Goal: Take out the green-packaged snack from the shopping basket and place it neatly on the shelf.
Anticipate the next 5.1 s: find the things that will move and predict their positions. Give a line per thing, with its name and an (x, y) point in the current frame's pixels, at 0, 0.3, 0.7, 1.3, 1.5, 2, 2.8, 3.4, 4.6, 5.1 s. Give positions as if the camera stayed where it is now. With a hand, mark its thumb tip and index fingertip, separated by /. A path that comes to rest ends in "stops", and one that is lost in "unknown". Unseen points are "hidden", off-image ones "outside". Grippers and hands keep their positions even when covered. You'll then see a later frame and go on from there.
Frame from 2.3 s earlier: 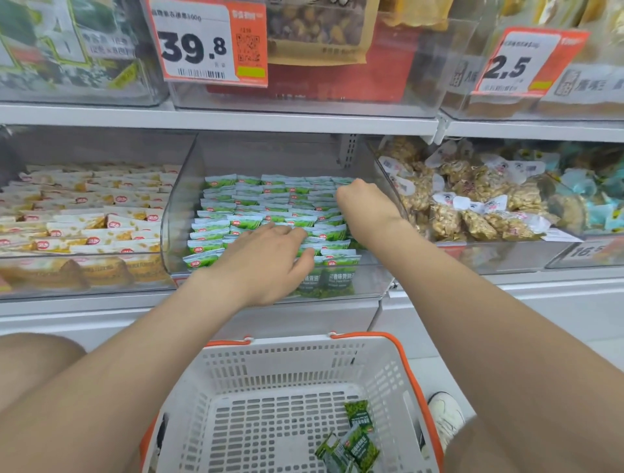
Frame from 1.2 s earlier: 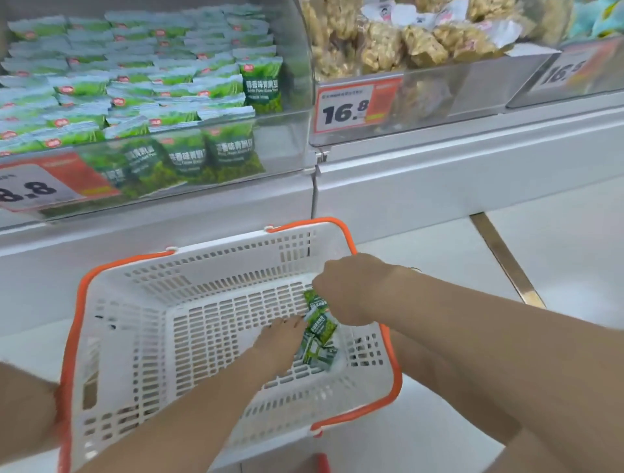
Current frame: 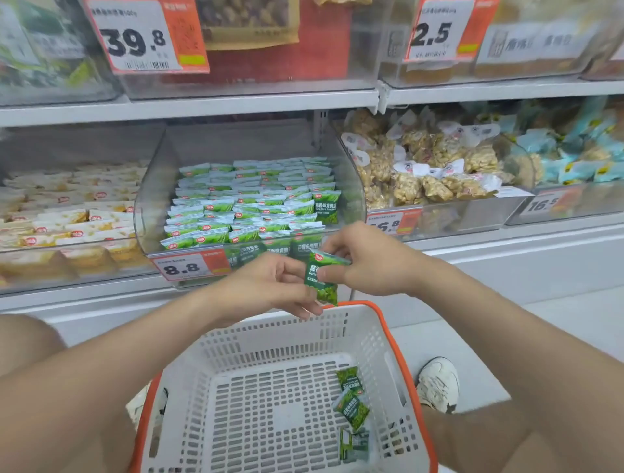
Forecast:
green pea snack packet: (324, 276) (319, 249) (324, 201) (321, 210) (326, 210) (326, 210) (326, 210) (326, 210) hidden hidden
green pea snack packet: (354, 445) (354, 445) (354, 445) (354, 445) (354, 445) (354, 445) (353, 415) (316, 258) hidden (329, 218)
left hand: (316, 296)/(301, 299) (312, 262)/(306, 272) (288, 218)/(278, 203) (286, 220)/(278, 211) (299, 240)/(285, 234) (342, 397)/(332, 396) (346, 410)/(338, 419) (310, 247)/(327, 261) (297, 221)/(287, 231) (325, 321)/(312, 320)
right hand: (316, 275)/(334, 273) (312, 240)/(317, 231) (337, 186)/(340, 181) (337, 193)/(321, 188) (330, 198)/(321, 200) (373, 360)/(374, 365) (369, 340)/(367, 346) (320, 251)/(318, 243) (330, 196)/(321, 198) (338, 266)/(340, 263)

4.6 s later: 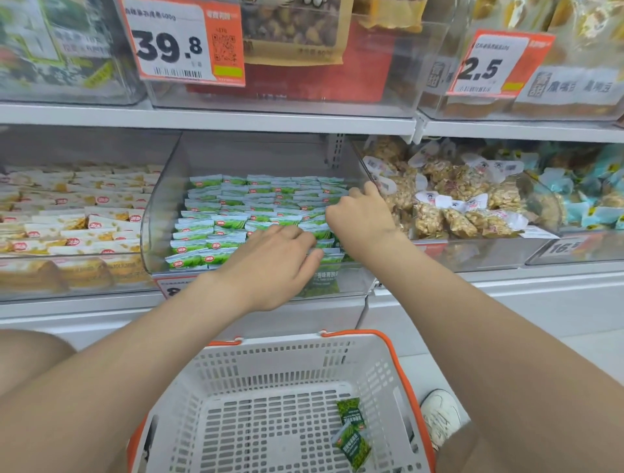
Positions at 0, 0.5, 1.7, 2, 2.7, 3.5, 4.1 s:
green pea snack packet: (352, 445) (352, 445) (359, 466) outside (356, 361) (346, 223) (355, 234)
left hand: (319, 250)/(303, 258) (339, 362)/(324, 359) (356, 472)/(350, 457) (364, 472)/(367, 463) (335, 358)/(372, 350) (339, 226)/(338, 222) (314, 245)/(311, 257)
right hand: (351, 224)/(342, 226) (362, 305)/(363, 301) (384, 404)/(384, 407) (389, 400)/(384, 402) (364, 346)/(382, 355) (345, 207)/(345, 207) (361, 223)/(365, 215)

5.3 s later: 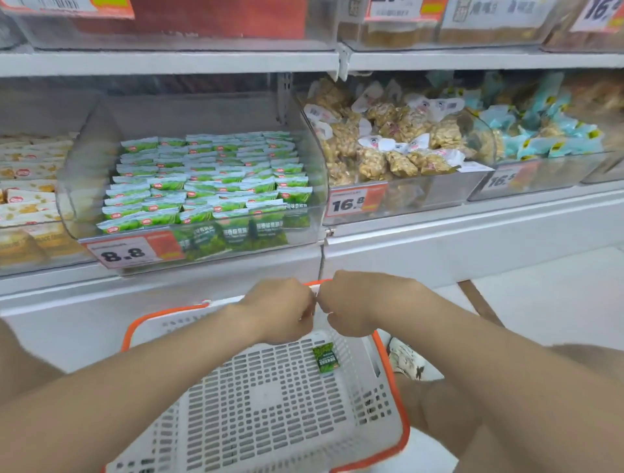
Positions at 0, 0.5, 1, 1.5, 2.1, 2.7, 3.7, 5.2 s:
green pea snack packet: (326, 357) (333, 357) (330, 374) (305, 324) (279, 205) (287, 201) hidden hidden
left hand: (306, 313)/(297, 318) (321, 367)/(326, 359) (318, 373)/(324, 366) (305, 333)/(301, 326) (283, 233)/(263, 198) (229, 215)/(223, 210) (165, 231)/(165, 212) (174, 223)/(170, 210)
right hand: (337, 307)/(344, 313) (366, 343)/(362, 346) (362, 350)/(356, 349) (327, 295)/(323, 292) (276, 198)/(298, 200) (306, 182)/(292, 184) (206, 198)/(217, 188) (233, 210)/(232, 202)

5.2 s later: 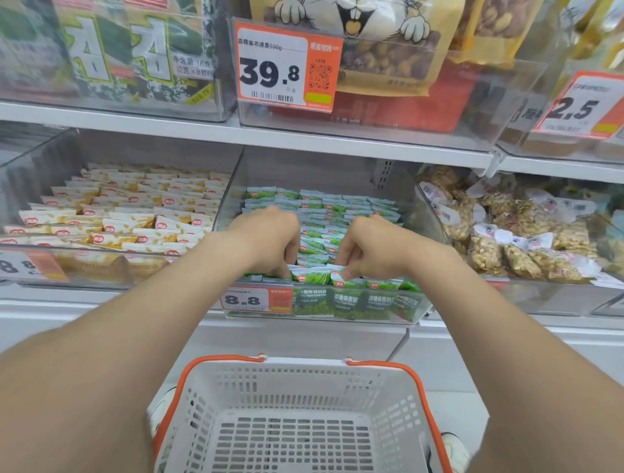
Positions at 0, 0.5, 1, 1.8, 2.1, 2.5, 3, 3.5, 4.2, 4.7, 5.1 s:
left hand: (284, 274)/(286, 262) (304, 259)/(302, 256) (313, 258)/(308, 251) (311, 246)/(295, 241) (313, 249)/(298, 246) (262, 247)/(271, 237) (237, 251)/(252, 247) (252, 263)/(247, 246) (311, 237)/(289, 216) (304, 210)/(281, 189) (309, 219)/(284, 198)
right hand: (342, 274)/(341, 264) (342, 270)/(345, 264) (340, 258)/(345, 256) (363, 241)/(364, 236) (373, 258)/(372, 254) (315, 250)/(313, 237) (275, 265)/(285, 260) (267, 276)/(284, 268) (328, 240)/(349, 215) (328, 213)/(349, 196) (328, 220)/(347, 200)

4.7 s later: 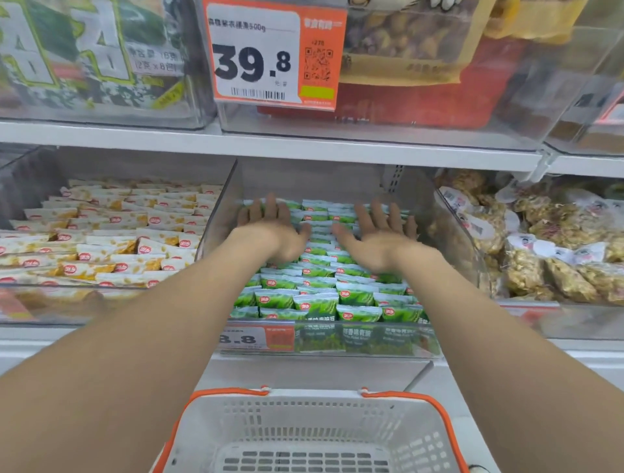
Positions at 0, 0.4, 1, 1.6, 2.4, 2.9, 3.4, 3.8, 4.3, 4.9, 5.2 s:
left hand: (308, 224)/(281, 201) (313, 235)/(286, 211) (318, 281)/(291, 235) (332, 327)/(312, 301) (312, 336)/(305, 297) (327, 315)/(314, 290) (310, 349)/(299, 325) (304, 309)/(298, 308) (320, 309)/(307, 291) (226, 238)/(215, 207) (233, 196)/(215, 229)
right hand: (335, 228)/(358, 206) (336, 237)/(357, 211) (327, 284)/(342, 230) (356, 336)/(362, 316) (437, 295)/(426, 283) (444, 291)/(415, 277) (417, 333)/(402, 310) (397, 311)/(397, 308) (383, 306)/(375, 296) (278, 262)/(289, 241) (280, 268)/(291, 244)

